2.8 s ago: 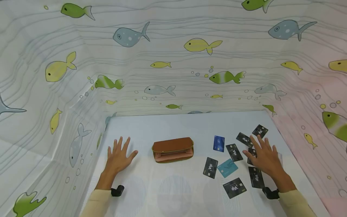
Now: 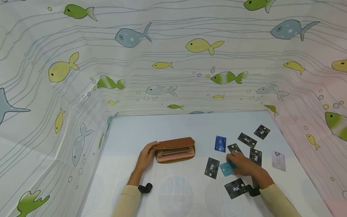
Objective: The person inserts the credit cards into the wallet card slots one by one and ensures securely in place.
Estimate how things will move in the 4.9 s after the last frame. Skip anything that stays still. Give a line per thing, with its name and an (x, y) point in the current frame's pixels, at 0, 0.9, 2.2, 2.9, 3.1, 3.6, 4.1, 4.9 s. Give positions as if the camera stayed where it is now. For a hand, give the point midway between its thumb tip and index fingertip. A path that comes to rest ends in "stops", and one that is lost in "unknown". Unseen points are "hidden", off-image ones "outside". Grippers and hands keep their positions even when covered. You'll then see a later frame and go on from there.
brown zip wallet: (175, 150) (175, 150) (177, 153) (178, 153) stops
teal credit card: (228, 168) (229, 167) (231, 166) (220, 154) (215, 149) (196, 148) (181, 143) (169, 144)
left hand: (154, 146) (154, 144) (155, 151) (155, 153) (156, 153) (157, 151) stops
right hand: (228, 170) (229, 170) (232, 171) (222, 158) (217, 153) (196, 151) (183, 144) (172, 143)

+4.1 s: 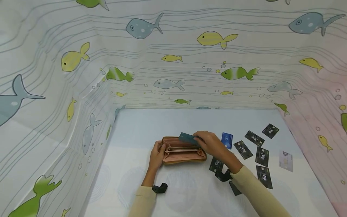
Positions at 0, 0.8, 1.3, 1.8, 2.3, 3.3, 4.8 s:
teal credit card: (188, 139) (176, 138) (174, 139) (173, 138) (173, 139) stops
right hand: (190, 139) (179, 138) (177, 139) (176, 140) (175, 139) (174, 139) (173, 142)

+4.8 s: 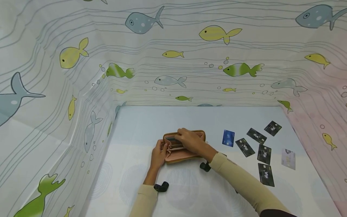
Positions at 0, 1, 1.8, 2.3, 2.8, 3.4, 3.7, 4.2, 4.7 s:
right hand: (174, 140) (172, 140) (225, 145) (238, 157) (257, 159) (266, 157) (263, 155) stops

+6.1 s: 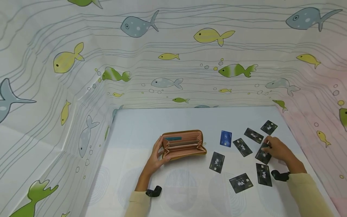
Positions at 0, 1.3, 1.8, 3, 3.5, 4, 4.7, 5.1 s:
black VIP card: (264, 154) (262, 146) (254, 144) (218, 134) (206, 130) (198, 130) (190, 131) (189, 131)
right hand: (262, 148) (266, 146) (260, 144) (222, 135) (210, 130) (202, 130) (195, 130) (193, 131)

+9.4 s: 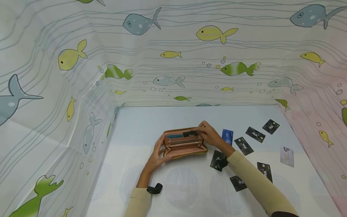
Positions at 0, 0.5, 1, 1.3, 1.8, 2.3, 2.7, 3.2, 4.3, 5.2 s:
right hand: (192, 132) (192, 132) (191, 132) (192, 132) (192, 132) (192, 132) (192, 133) (192, 133) (232, 134) (245, 142)

